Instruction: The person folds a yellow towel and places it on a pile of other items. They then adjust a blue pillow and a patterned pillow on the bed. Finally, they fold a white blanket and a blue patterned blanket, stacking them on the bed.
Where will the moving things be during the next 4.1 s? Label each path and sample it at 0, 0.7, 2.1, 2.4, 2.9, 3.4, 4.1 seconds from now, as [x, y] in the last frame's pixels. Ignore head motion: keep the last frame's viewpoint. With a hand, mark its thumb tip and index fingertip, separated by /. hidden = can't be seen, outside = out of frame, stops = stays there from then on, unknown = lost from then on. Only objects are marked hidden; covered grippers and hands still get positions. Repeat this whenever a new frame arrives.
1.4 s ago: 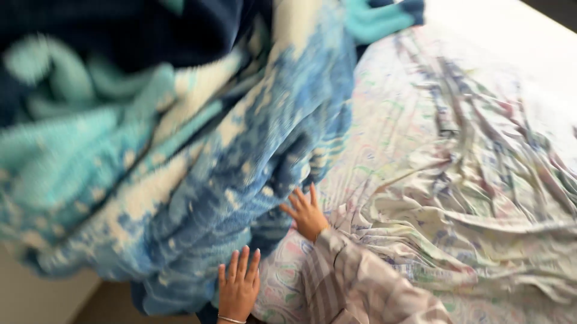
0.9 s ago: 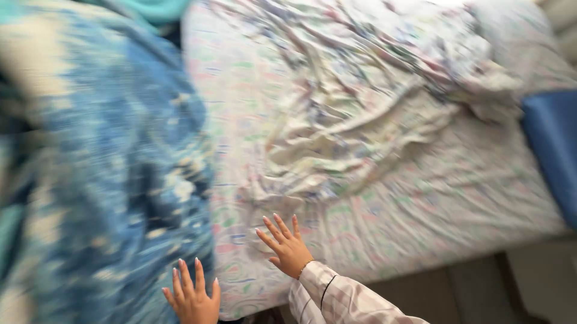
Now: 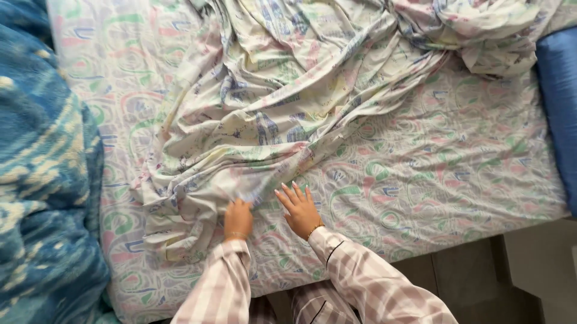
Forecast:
white sheet with pastel print: [284, 103] [286, 115] [293, 154] [255, 64] [202, 27] [229, 126] [241, 220]
left hand: [247, 210]/[250, 207] [226, 262]/[233, 247] [219, 306]/[226, 283] [56, 117]/[44, 102] [38, 132]/[35, 102] [170, 234]/[187, 220] [215, 313]/[229, 303]
right hand: [286, 215]/[275, 192] [310, 264]/[305, 260] [292, 284]/[291, 281] [301, 100]/[309, 104] [239, 160]/[247, 111] [306, 208]/[302, 198] [311, 283]/[307, 279]

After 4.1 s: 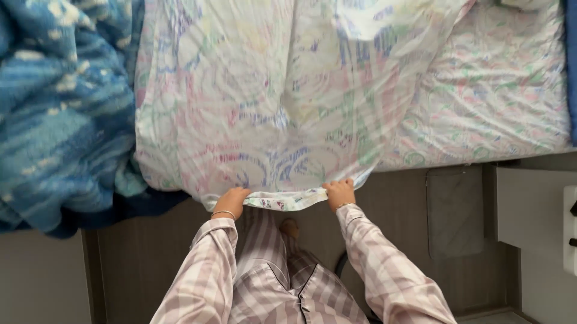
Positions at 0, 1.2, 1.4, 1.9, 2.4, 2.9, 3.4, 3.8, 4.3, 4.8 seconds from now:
white sheet with pastel print: [284, 86] hidden hidden outside outside outside outside outside outside outside
left hand: [237, 200]/[251, 195] outside [9, 48]/[8, 27] [138, 153]/[145, 142] [124, 19]/outside [120, 29]/outside [139, 15]/outside outside [99, 28]/outside [123, 60]/[88, 6]
right hand: [327, 190]/[324, 187] outside [383, 20]/[381, 1] [340, 128]/[346, 107] [369, 18]/[362, 3] [352, 52]/[342, 37] [300, 43]/[288, 13] [199, 15]/outside [203, 49]/[204, 2] [201, 65]/[195, 18]

